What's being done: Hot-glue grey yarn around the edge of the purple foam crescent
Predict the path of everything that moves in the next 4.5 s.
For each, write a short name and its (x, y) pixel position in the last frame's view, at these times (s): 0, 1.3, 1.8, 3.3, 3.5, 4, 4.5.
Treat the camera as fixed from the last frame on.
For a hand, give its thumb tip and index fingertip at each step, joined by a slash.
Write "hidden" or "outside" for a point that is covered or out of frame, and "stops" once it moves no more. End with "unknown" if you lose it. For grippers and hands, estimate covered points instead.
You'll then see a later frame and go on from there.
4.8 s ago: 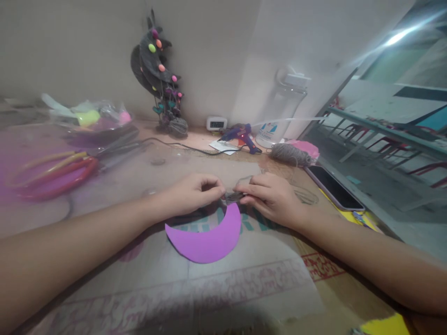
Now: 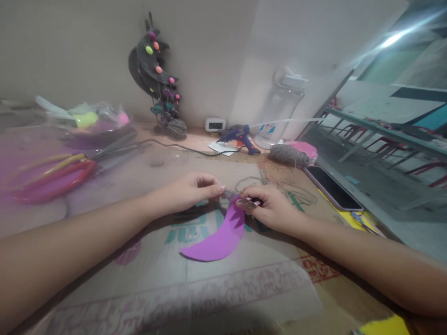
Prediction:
purple foam crescent: (223, 241) (205, 241) stops
pink thread snips: (252, 202) (262, 194) (251, 187) (236, 195) stops
right hand: (238, 204)/(244, 213) (246, 200)/(243, 191) (246, 192)/(236, 181) (241, 197)/(231, 189) stops

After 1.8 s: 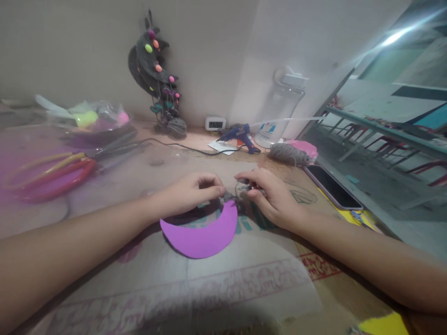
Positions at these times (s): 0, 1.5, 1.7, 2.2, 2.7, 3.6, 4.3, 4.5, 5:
pink thread snips: (251, 186) (236, 194) (237, 193) (236, 190) (236, 191) (236, 195) stops
right hand: (246, 191)/(236, 180) (241, 196)/(231, 188) (242, 194)/(232, 187) (241, 195)/(232, 188) (242, 194)/(233, 186) (241, 196)/(232, 189) stops

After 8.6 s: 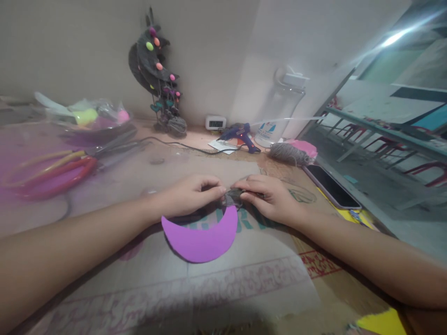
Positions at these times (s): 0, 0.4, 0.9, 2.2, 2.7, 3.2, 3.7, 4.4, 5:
purple foam crescent: (205, 245) (203, 245) (203, 245) (223, 234) (224, 237) (228, 244) (237, 189) (237, 178) (241, 155)
pink thread snips: (237, 194) (236, 195) (236, 195) (257, 187) (256, 188) (256, 187) (261, 187) (243, 199) (235, 208)
grey yarn strand: hidden hidden hidden (238, 184) (239, 183) (237, 190) (232, 189) (224, 188) (217, 188)
left hand: (228, 190)/(221, 203) (228, 192)/(221, 204) (228, 192)/(221, 205) (227, 184)/(223, 190) (228, 187)/(225, 193) (229, 190)/(225, 197) (221, 169)/(216, 166) (223, 173)/(214, 187) (213, 164)/(208, 179)
right hand: (241, 195)/(231, 188) (241, 197)/(230, 189) (240, 196)/(230, 191) (240, 191)/(238, 184) (241, 188)/(242, 193) (240, 187)/(241, 189) (248, 187)/(250, 186) (248, 187)/(244, 187) (236, 208)/(230, 192)

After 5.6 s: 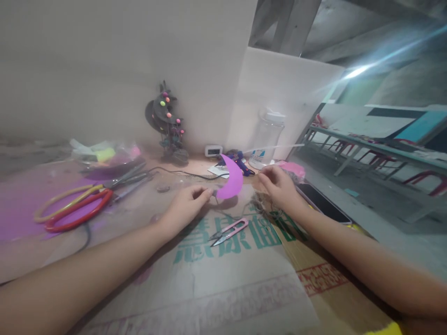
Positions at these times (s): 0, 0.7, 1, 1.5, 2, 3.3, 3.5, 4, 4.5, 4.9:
purple foam crescent: (234, 181) (238, 186) (237, 187) (236, 185) (235, 187) (235, 186) (235, 186) (235, 186) (235, 185) (238, 190)
blue hot glue gun: (239, 162) (253, 155) (259, 153) (254, 200) (251, 203) (251, 204) (251, 204) (251, 202) (252, 201) (267, 184)

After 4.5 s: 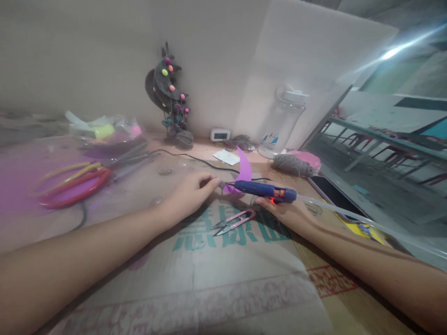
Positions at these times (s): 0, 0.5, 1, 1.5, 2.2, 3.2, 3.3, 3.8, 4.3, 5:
purple foam crescent: (244, 172) (247, 177) (257, 177) (250, 170) (243, 164) (249, 196) (250, 196) (248, 203) (251, 217) (266, 217)
blue hot glue gun: (264, 191) (288, 172) (249, 137) (242, 143) stops
grey yarn strand: (227, 200) (227, 200) (231, 202) (228, 195) (225, 189) (239, 189) (239, 189) (238, 192) (238, 196) (245, 191)
left hand: (221, 180)/(214, 194) (219, 178)/(214, 191) (225, 181)/(216, 194) (222, 174)/(214, 189) (218, 171)/(214, 186) (227, 186)/(223, 199) (227, 187)/(222, 200) (229, 190)/(224, 203) (232, 199)/(222, 212) (233, 195)/(227, 208)
right hand: (252, 197)/(256, 197) (277, 174)/(271, 186) (244, 144)/(247, 144) (247, 153)/(248, 148) (231, 197)/(225, 200) (249, 179)/(250, 189) (248, 178)/(252, 191) (244, 180)/(252, 193) (241, 184)/(247, 195) (252, 170)/(254, 181)

